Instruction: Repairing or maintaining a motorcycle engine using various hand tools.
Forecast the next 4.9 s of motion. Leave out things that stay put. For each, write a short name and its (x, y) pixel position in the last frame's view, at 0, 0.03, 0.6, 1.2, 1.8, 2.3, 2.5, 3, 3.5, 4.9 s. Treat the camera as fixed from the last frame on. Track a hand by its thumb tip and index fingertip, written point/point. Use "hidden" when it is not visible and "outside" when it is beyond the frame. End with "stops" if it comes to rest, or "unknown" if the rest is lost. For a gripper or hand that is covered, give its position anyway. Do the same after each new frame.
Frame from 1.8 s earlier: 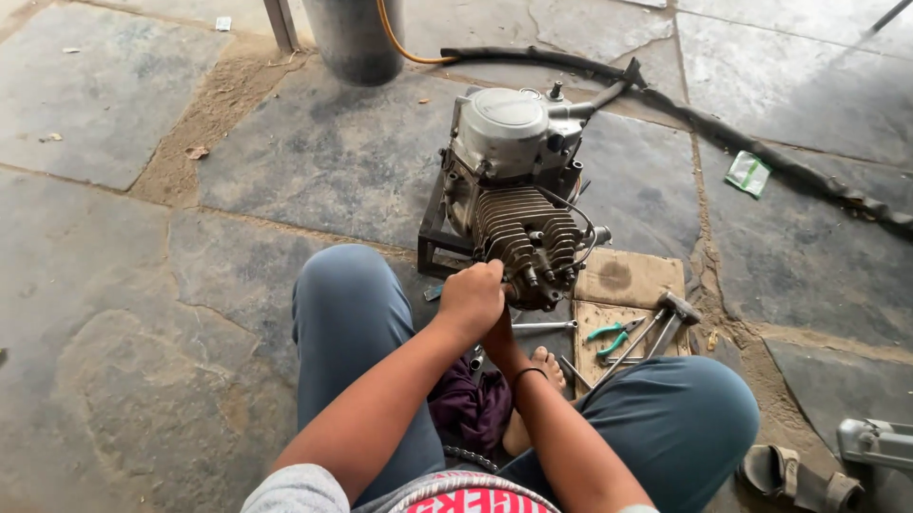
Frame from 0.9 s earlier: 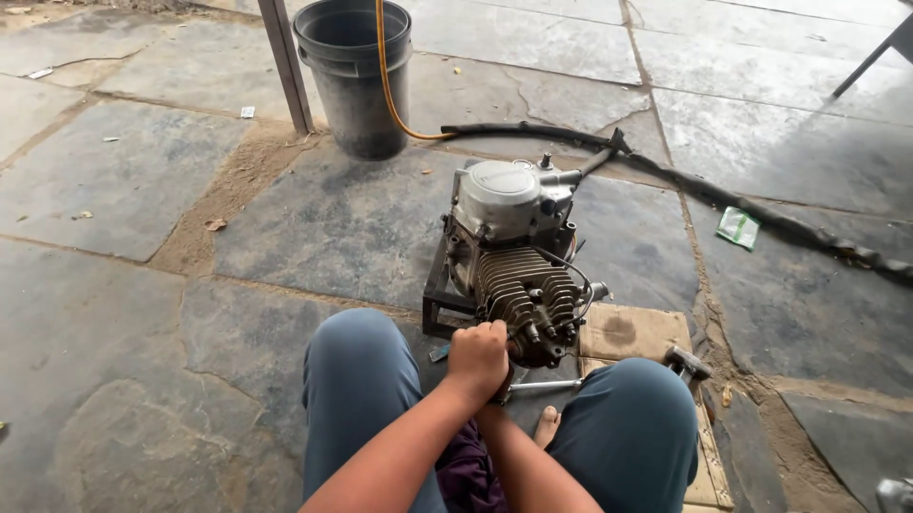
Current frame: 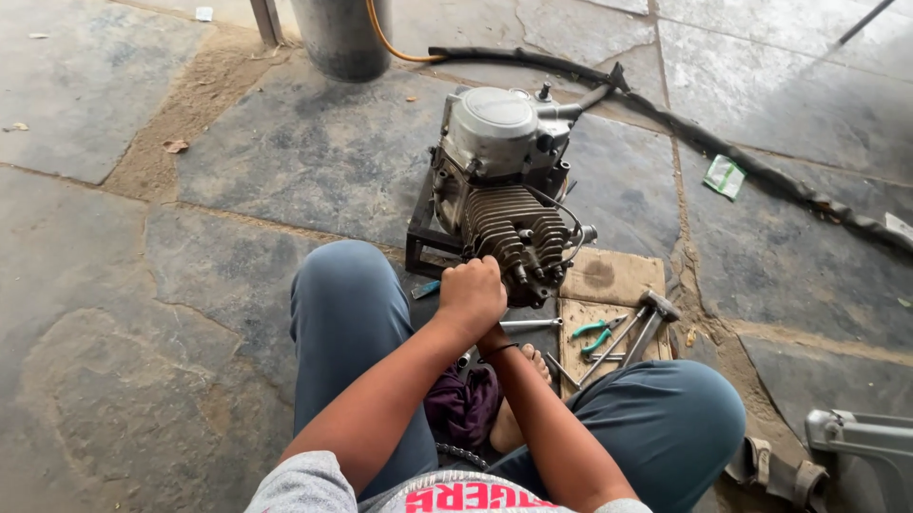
metal ring spanner: hidden hidden hidden (496, 307) (498, 298) (498, 300) (503, 306) (482, 310) (474, 324) hidden
left hand: (497, 283)/(487, 277) (497, 282)/(486, 276) (487, 284)/(481, 276) (500, 278)/(483, 272) (485, 279)/(484, 272) (491, 279)/(487, 273) (490, 279)/(488, 272) (487, 284)/(481, 276) (484, 283)/(478, 279) (477, 283)/(476, 277)
right hand: (457, 306)/(451, 294) (457, 306)/(451, 294) (452, 314)/(448, 296) (486, 310)/(484, 309) (500, 310)/(507, 314) (498, 317)/(498, 330) (496, 313)/(506, 333) (471, 316)/(470, 328) (459, 323)/(463, 339) (492, 340)/(493, 290)

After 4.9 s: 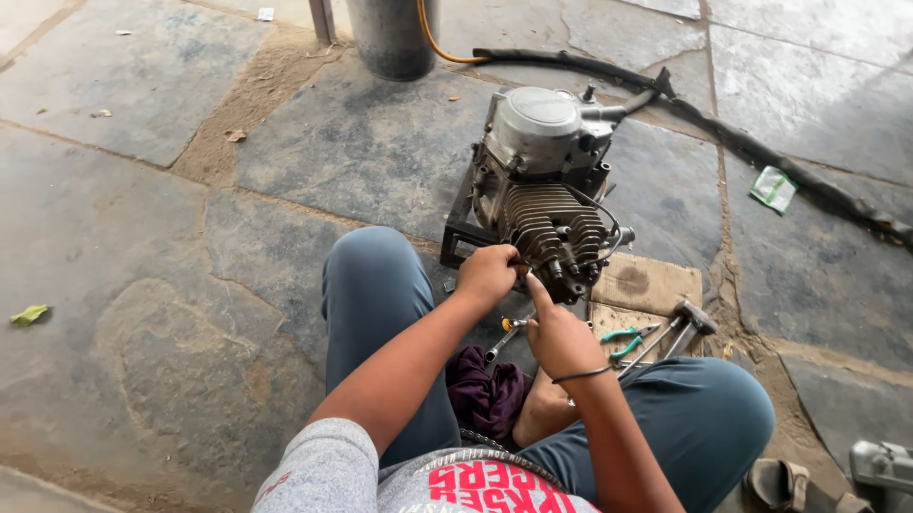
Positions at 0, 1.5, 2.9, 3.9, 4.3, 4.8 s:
right hand: (532, 324)/(536, 275) (505, 299)/(501, 314) (491, 325)/(492, 326) (521, 305)/(520, 317) (523, 311)/(527, 310) (537, 315)/(528, 309)

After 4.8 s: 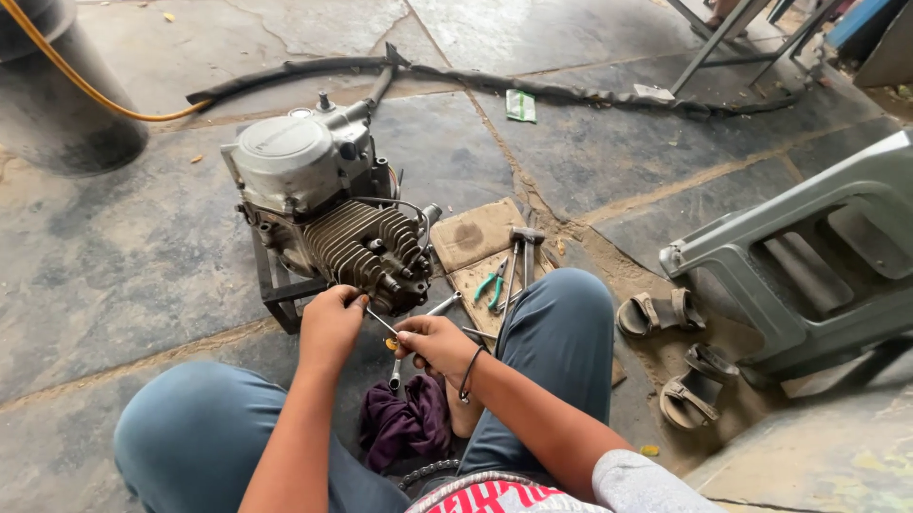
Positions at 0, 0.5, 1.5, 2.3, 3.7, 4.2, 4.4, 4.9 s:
metal ring spanner: (385, 325) (390, 319) (383, 315) (404, 319) (400, 318) (388, 318) stops
left hand: (363, 296)/(357, 293) (359, 302)/(358, 294) (352, 297)/(345, 291) (202, 135)/(195, 131) (380, 315)/(382, 302) (389, 318)/(382, 324) (369, 300)/(360, 300) (367, 300)/(361, 293)
right hand: (402, 333)/(392, 332) (400, 334)/(392, 331) (384, 322)/(400, 330) (403, 328)/(409, 332) (396, 328)/(412, 337) (396, 328)/(406, 335) stops

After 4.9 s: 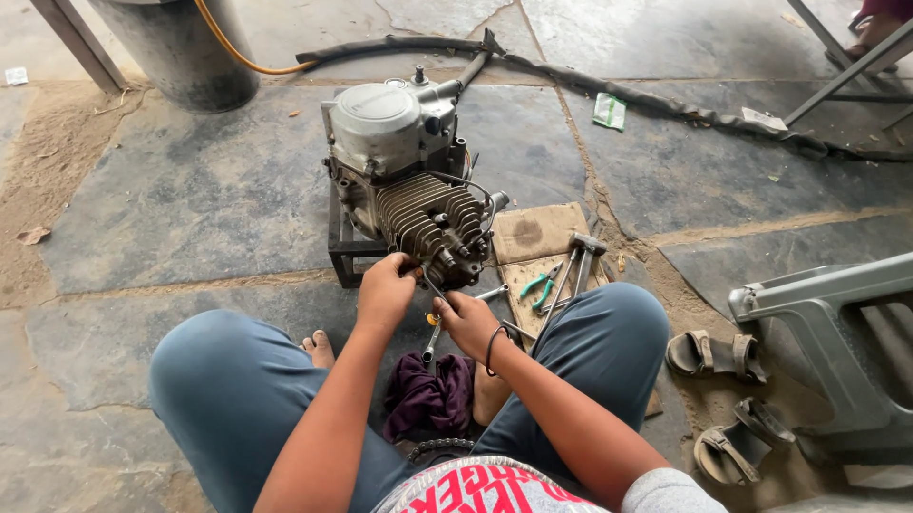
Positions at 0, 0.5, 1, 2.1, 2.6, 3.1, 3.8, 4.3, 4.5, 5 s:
metal ring spanner: (435, 289) (435, 293) (432, 295) (423, 318) stops
left hand: (418, 269)/(413, 261) (417, 271)/(413, 266) (413, 274)/(412, 267) (407, 278)/(413, 264) (410, 276)/(411, 267) (414, 276)/(411, 272) (416, 276)/(413, 282) stops
right hand: (435, 299)/(441, 314) (432, 301)/(444, 313) (429, 308)/(440, 316) (415, 347)/(428, 356) (409, 355)/(424, 361) stops

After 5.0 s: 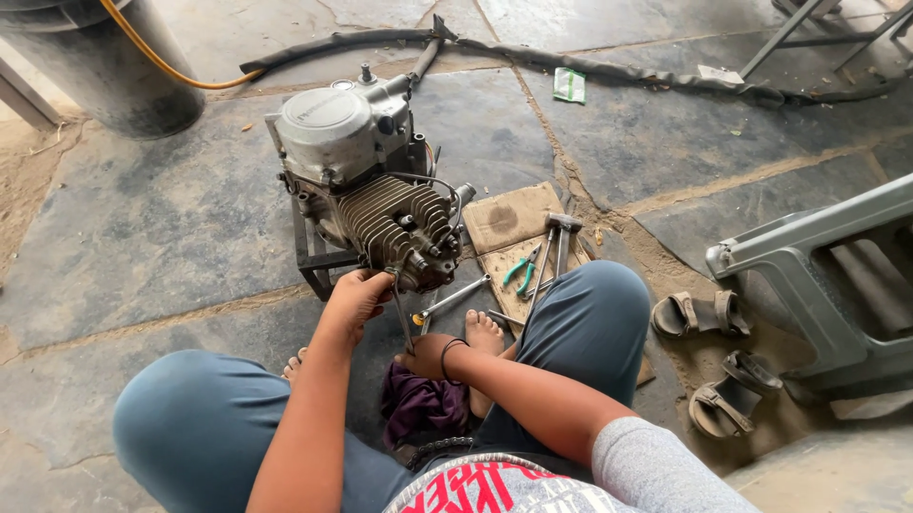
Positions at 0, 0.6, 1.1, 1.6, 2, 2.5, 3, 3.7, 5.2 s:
metal ring spanner: (404, 319) (404, 321) (409, 316) (409, 327) (417, 334) (432, 329) (430, 335) (432, 336) (397, 241)
left hand: (392, 275)/(391, 280) (393, 276)/(393, 280) (398, 273)/(398, 279) (390, 277)/(385, 275) (388, 277)/(386, 274) (408, 278)/(396, 281) (411, 277)/(401, 282) (411, 276)/(402, 284) (414, 266)/(425, 279)
right hand: (396, 358)/(413, 360) (398, 360)/(413, 362) (400, 357)/(414, 358) (396, 349)/(411, 355) (403, 304)/(403, 320) (419, 284)/(420, 316) (422, 283)/(423, 317) (420, 278)/(422, 314) (399, 257)/(386, 252)

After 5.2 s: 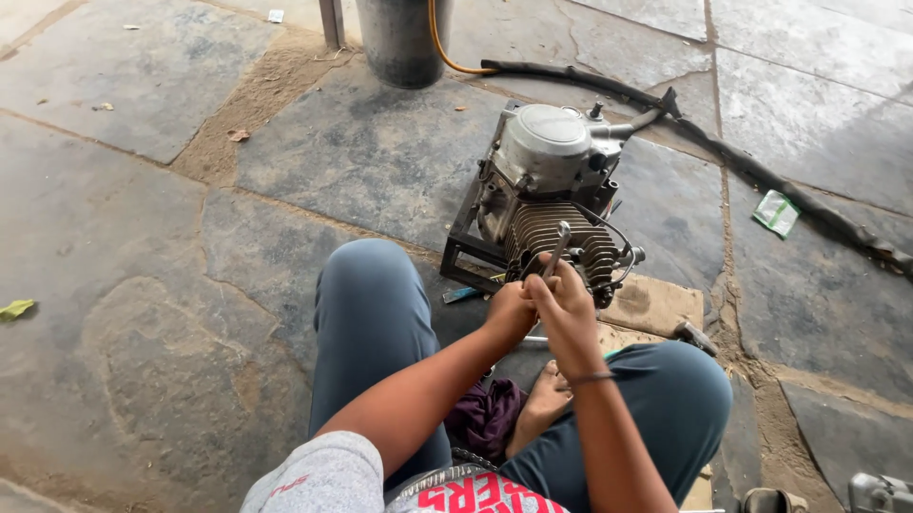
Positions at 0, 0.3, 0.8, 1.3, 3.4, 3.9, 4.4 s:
metal ring spanner: (556, 254) (483, 220) (501, 281) (518, 337) hidden hidden hidden
left hand: (545, 286)/(546, 303) (536, 293)/(544, 299) (553, 390)/(563, 371) (514, 362)/(499, 353) unknown
right hand: (552, 268)/(539, 258) (503, 253)/(509, 245) (492, 327)/(497, 316) (541, 341)/(537, 337) (583, 308)/(583, 313) (581, 302)/(581, 318) unknown

